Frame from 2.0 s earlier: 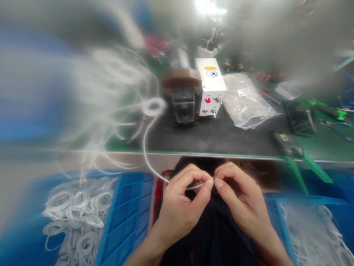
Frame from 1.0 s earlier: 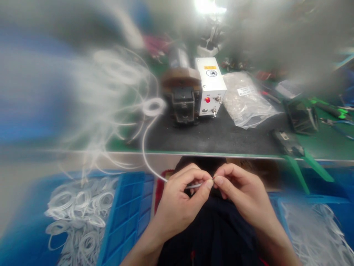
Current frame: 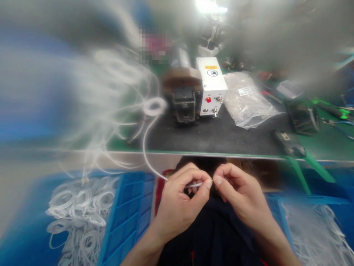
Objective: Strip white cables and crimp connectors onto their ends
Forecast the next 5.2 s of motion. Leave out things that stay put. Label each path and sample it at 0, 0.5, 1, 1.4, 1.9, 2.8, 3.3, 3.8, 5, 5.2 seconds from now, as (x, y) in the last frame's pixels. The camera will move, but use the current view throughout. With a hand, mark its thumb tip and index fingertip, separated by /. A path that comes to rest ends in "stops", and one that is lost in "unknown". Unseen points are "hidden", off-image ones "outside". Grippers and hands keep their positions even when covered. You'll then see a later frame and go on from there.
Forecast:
white coiled cable: (144, 144) (144, 143) (144, 143) (145, 143) (145, 143) (147, 142) (175, 132) (204, 129) (202, 131) (202, 131)
green-handled crimping pliers: (296, 156) (296, 156) (296, 156) (296, 156) (296, 156) (296, 156) (296, 156) (291, 152) (308, 161) (309, 161)
left hand: (206, 179)/(208, 187) (208, 180)/(210, 188) (208, 180)/(212, 185) (207, 178)/(210, 184) (203, 175)/(205, 182) (216, 179)/(219, 185) (270, 170)/(275, 176) (288, 159)/(287, 164) (290, 163)/(293, 168) (288, 163)/(293, 168)
right hand: (212, 176)/(215, 184) (215, 178)/(216, 184) (213, 174)/(215, 183) (214, 173)/(216, 183) (227, 168)/(226, 173) (226, 173)/(228, 184) (289, 171)/(311, 158) (286, 168)/(305, 156) (281, 187)/(286, 183) (279, 187)/(285, 184)

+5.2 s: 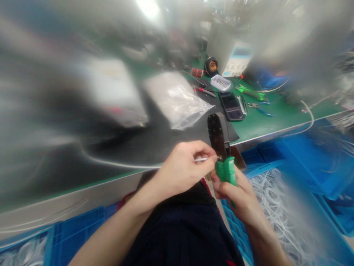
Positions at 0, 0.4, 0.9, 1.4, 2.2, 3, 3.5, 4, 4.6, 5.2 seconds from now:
white coiled cable: (94, 160) (94, 160) (92, 160) (57, 171) (35, 179) (26, 188) (30, 187) (28, 186) (24, 192) (11, 200)
green-handled crimping pliers: (223, 154) (223, 155) (227, 153) (222, 140) (205, 147) stops
small clear connector plug: hidden hidden hidden hidden hidden (156, 173) (156, 171) (154, 181) (147, 191) (144, 198)
left hand: (213, 159)/(218, 163) (212, 159)/(217, 163) (213, 161)/(215, 165) (178, 163)/(178, 168) (149, 176)/(152, 182) (146, 185)/(150, 193) (147, 186)/(152, 192) (147, 186)/(152, 195) (145, 195)/(147, 201) (140, 203)/(138, 209)
right hand: (214, 183)/(218, 179) (214, 183)/(218, 179) (219, 177)/(221, 172) (221, 151)/(239, 138) (200, 112)/(203, 115) (156, 173)/(159, 169) (158, 170)/(156, 167) (156, 180)/(154, 175) (150, 193)/(145, 189) (146, 202)/(137, 202)

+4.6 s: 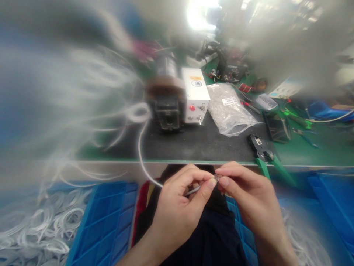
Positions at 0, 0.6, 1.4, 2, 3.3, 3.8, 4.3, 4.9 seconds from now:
white coiled cable: (139, 149) (136, 152) (133, 153) (131, 154) (131, 151) (140, 149) (138, 152) (138, 153)
small clear connector plug: (217, 178) (217, 183) (215, 183) (216, 185) (202, 175) (184, 164) (184, 165) (184, 167)
left hand: (210, 181)/(214, 187) (209, 186)/(213, 190) (209, 186)/(213, 186) (207, 188)/(214, 185) (193, 181)/(188, 171) (175, 165)/(176, 156) (179, 165)/(182, 162) (180, 166)/(183, 163)
right hand: (218, 181)/(217, 176) (217, 187)/(216, 184) (216, 186)/(216, 181) (217, 188)/(215, 183) (191, 189)/(186, 190) (185, 187)/(190, 196) (184, 189)/(191, 200) (183, 191)/(190, 202)

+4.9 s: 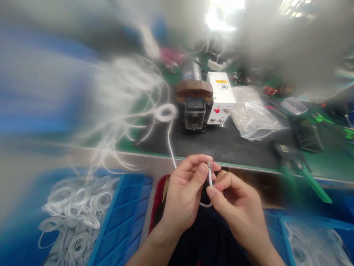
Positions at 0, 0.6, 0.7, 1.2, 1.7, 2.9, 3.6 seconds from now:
white coiled cable: (170, 148) (170, 148) (170, 148) (169, 148) (161, 152) (152, 151) (152, 151)
small clear connector plug: (210, 165) (209, 164) (209, 164) (209, 163) (208, 138) (194, 128) (195, 126)
left hand: (207, 163)/(210, 161) (208, 165)/(210, 162) (208, 164)/(210, 162) (207, 164)/(209, 158) (201, 171)/(204, 166) (193, 156)/(194, 155) (193, 151)/(193, 150)
right hand: (208, 187)/(215, 199) (209, 185)/(214, 198) (209, 184)/(214, 196) (209, 181)/(212, 191) (203, 154)/(202, 160) (193, 138)/(194, 144) (194, 133)/(192, 140)

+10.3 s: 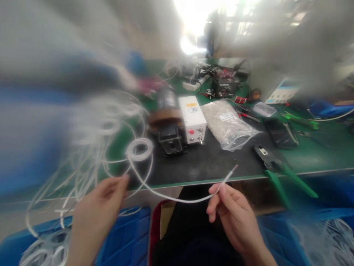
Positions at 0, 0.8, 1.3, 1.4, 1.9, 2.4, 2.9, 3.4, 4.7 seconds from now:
left hand: (134, 178)/(128, 185) (197, 194)/(196, 190) (194, 193)/(197, 192) (194, 194)/(197, 193) (192, 193)/(195, 196) (191, 191)/(192, 196) (191, 190)/(193, 193) (190, 189)/(192, 194) (191, 194)/(193, 196)
right hand: (221, 184)/(209, 191) (198, 213)/(201, 240) (197, 219)/(199, 242) (197, 220)/(199, 242) (196, 220)/(196, 240) (195, 218)/(195, 236) stops

